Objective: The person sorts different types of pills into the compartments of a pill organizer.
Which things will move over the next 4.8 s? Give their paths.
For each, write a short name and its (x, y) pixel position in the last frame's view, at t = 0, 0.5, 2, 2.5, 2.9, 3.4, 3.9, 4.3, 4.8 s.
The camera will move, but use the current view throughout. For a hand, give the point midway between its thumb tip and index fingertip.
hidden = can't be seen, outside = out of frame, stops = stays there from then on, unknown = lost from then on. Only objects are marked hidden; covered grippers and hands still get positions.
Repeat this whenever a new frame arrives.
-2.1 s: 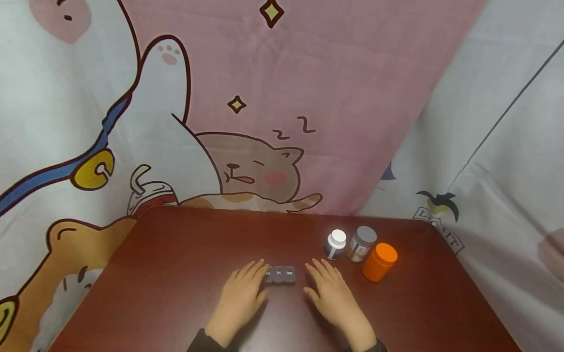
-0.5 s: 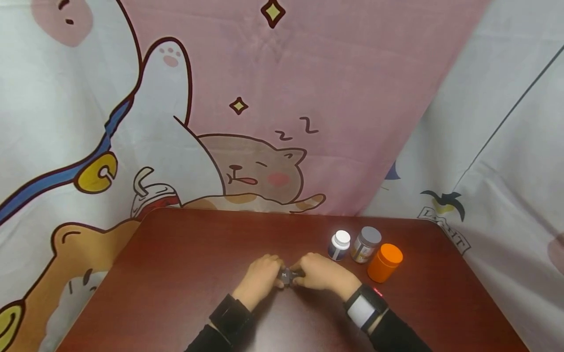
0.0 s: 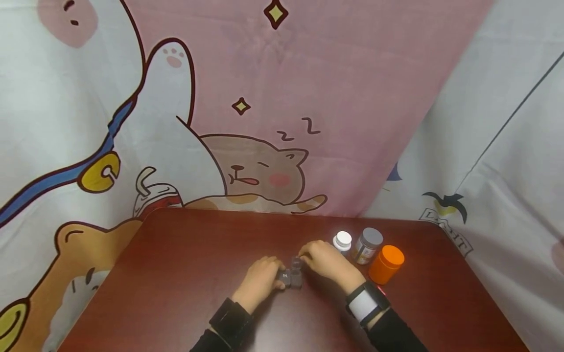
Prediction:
orange pill bottle: (385, 267) hidden (346, 296) (296, 318) (290, 318) (293, 316) stops
orange bottle cap: (392, 255) (392, 255) (353, 285) (302, 308) (292, 310) (295, 307) stops
left hand: (283, 283) (282, 282) (283, 298) (294, 318) (292, 319) (294, 321) (300, 323) (300, 325) (300, 328)
right hand: (298, 261) (347, 249) (348, 288) (293, 314) (281, 315) (289, 310) (287, 314) (288, 316) (289, 319)

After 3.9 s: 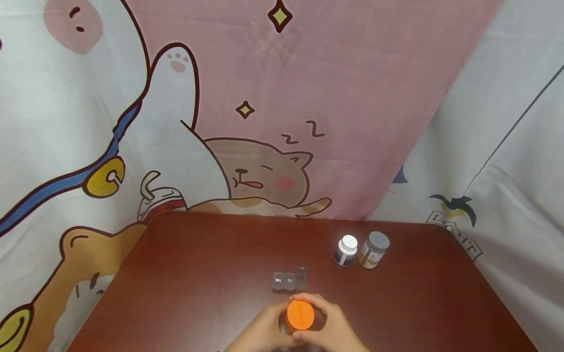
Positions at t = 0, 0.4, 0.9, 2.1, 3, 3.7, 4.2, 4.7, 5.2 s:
right hand: (293, 320) (293, 322) (295, 326) (297, 322) (300, 317) (304, 323) (294, 321) (300, 329) (300, 322)

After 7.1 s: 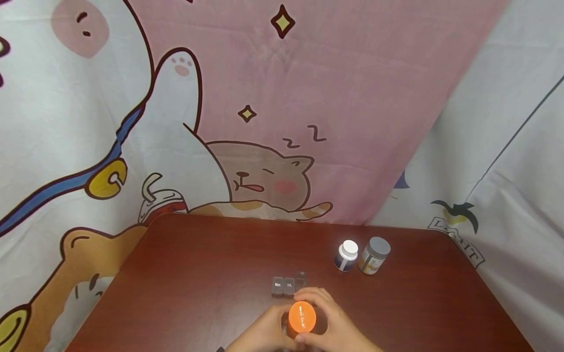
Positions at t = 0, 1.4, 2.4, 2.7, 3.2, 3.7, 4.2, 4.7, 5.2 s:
orange pill bottle: (300, 326) (300, 325) (301, 324) (300, 325) (300, 326) (299, 323) (322, 292) (319, 285) (318, 284)
orange bottle cap: (302, 317) (332, 320) (390, 340) (388, 339) stops
left hand: (308, 338) (307, 338) (308, 336) (302, 334) (284, 294) (287, 290) stops
right hand: (295, 323) (323, 327) (382, 349) (362, 343) (305, 327) (295, 330) (316, 296) (317, 291) (315, 288)

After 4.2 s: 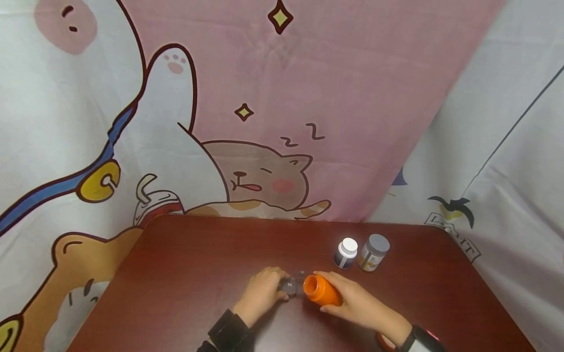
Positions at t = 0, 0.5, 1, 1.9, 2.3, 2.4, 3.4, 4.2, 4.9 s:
orange pill bottle: (323, 291) (320, 285) (319, 284) (318, 282) (323, 280) (324, 281) (306, 332) stops
left hand: (288, 292) (288, 292) (288, 291) (288, 290) (288, 290) (288, 290) (287, 290) (281, 293) (310, 343)
right hand: (317, 296) (318, 290) (316, 288) (316, 285) (321, 283) (321, 284) (300, 338) (310, 333) (378, 335)

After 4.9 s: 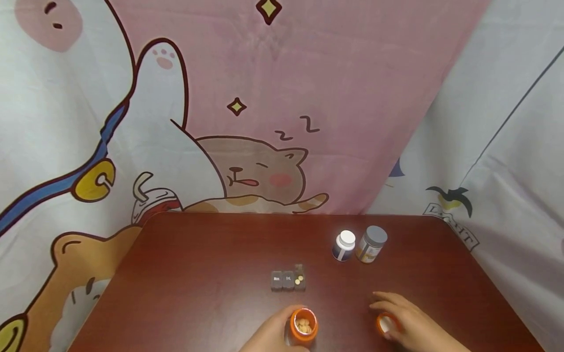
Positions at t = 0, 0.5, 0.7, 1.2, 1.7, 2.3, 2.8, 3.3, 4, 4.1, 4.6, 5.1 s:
orange bottle cap: (388, 325) (388, 326) (388, 327) (368, 304) (329, 295) (308, 325) stops
right hand: (376, 326) (381, 333) (382, 334) (360, 302) (333, 303) (308, 328) (299, 328) (298, 330) (305, 327) stops

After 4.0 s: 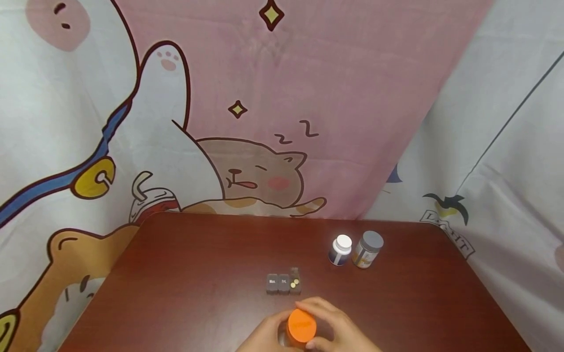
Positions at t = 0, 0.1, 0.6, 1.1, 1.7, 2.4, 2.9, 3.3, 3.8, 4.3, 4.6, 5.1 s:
right hand: (299, 329) (299, 330) (302, 329) (298, 330) (298, 331) (298, 330) (294, 329) (292, 325) (292, 327) (292, 323) (303, 318) (298, 325)

